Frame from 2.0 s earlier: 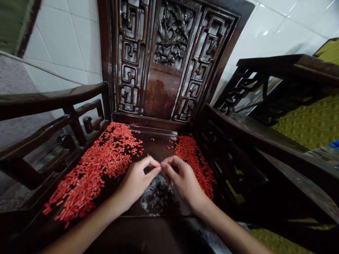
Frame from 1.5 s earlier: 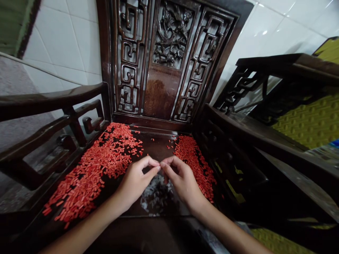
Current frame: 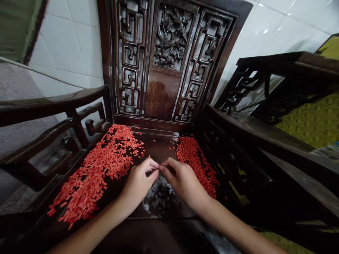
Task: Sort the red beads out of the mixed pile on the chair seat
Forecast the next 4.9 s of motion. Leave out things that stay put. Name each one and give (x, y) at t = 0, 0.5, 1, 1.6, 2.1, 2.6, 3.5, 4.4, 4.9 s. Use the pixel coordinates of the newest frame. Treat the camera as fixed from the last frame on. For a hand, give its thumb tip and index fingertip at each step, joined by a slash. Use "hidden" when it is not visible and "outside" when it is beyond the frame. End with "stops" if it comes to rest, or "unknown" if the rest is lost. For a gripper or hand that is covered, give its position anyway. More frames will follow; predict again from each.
small red bead: hidden hidden hidden (151, 160) (154, 163) (158, 166) (161, 165) (162, 170) (160, 169)
small translucent plastic piece: hidden hidden hidden hidden (156, 168) (162, 160) (165, 165) (164, 170) (162, 169)
left hand: (160, 170)/(159, 169) (148, 164)/(145, 159) (133, 159)/(133, 162) (150, 161)/(154, 160) (155, 164)/(159, 162) (160, 167)/(161, 163) (160, 168)/(164, 166) (159, 171)/(163, 173) (158, 170)/(162, 170)
right hand: (163, 168)/(160, 172) (190, 164)/(185, 160) (181, 203)/(187, 193) (163, 186)/(169, 183) (155, 166)/(157, 172) (160, 158)/(166, 171) (164, 164)/(165, 168) (162, 168)/(163, 175) (160, 167)/(162, 173)

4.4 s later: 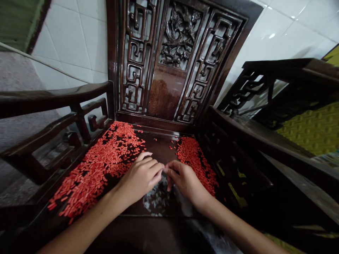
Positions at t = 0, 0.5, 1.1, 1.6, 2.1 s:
left hand: (161, 170)/(164, 172) (160, 169)/(164, 169) (161, 167)/(163, 166) (162, 165)/(165, 162) (161, 161)/(163, 163)

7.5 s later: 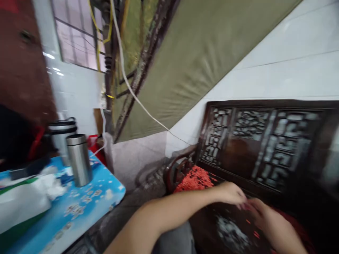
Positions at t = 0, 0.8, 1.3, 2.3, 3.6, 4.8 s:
left hand: (245, 201)/(248, 206) (245, 190)/(243, 194) (203, 196)/(203, 194) (210, 195)/(207, 192) (230, 208)/(230, 208) (235, 210)/(234, 207)
right hand: (249, 205)/(247, 208) (247, 194)/(244, 197) (247, 205)/(244, 206) (244, 210)/(244, 214) (241, 211)/(240, 211) (242, 210)/(236, 211)

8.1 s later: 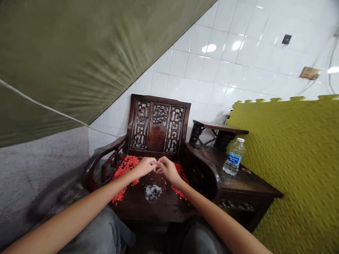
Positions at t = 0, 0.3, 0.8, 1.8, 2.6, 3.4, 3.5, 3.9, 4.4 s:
left hand: (157, 165)/(156, 169) (156, 166)/(155, 171) (160, 170)/(159, 174) (134, 188)/(133, 183) (130, 183)/(129, 183) (143, 176)/(141, 168) (148, 169)/(143, 163) (145, 170)/(140, 170) (141, 183)/(141, 183)
right hand: (158, 162)/(158, 164) (156, 163)/(157, 166) (160, 167)/(162, 168) (178, 187)/(175, 185) (176, 183)/(174, 179) (178, 176)/(184, 173) (179, 177)/(186, 173) (175, 181)/(180, 174) (159, 190)/(170, 177)

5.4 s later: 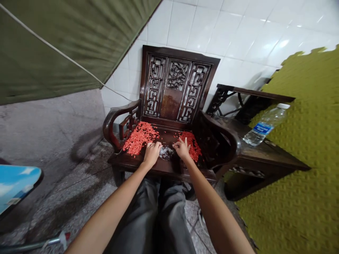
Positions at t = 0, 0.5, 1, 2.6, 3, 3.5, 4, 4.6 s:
left hand: (162, 147)/(162, 147) (171, 151)/(173, 148) (170, 151)/(173, 150) (165, 149)/(168, 148) (166, 149)/(167, 151) (166, 149)/(167, 152) (166, 149)/(167, 153) (166, 149)/(166, 155)
right hand: (174, 145)/(174, 146) (174, 147)/(172, 150) (172, 150)/(171, 155) (170, 150)/(168, 152) stops

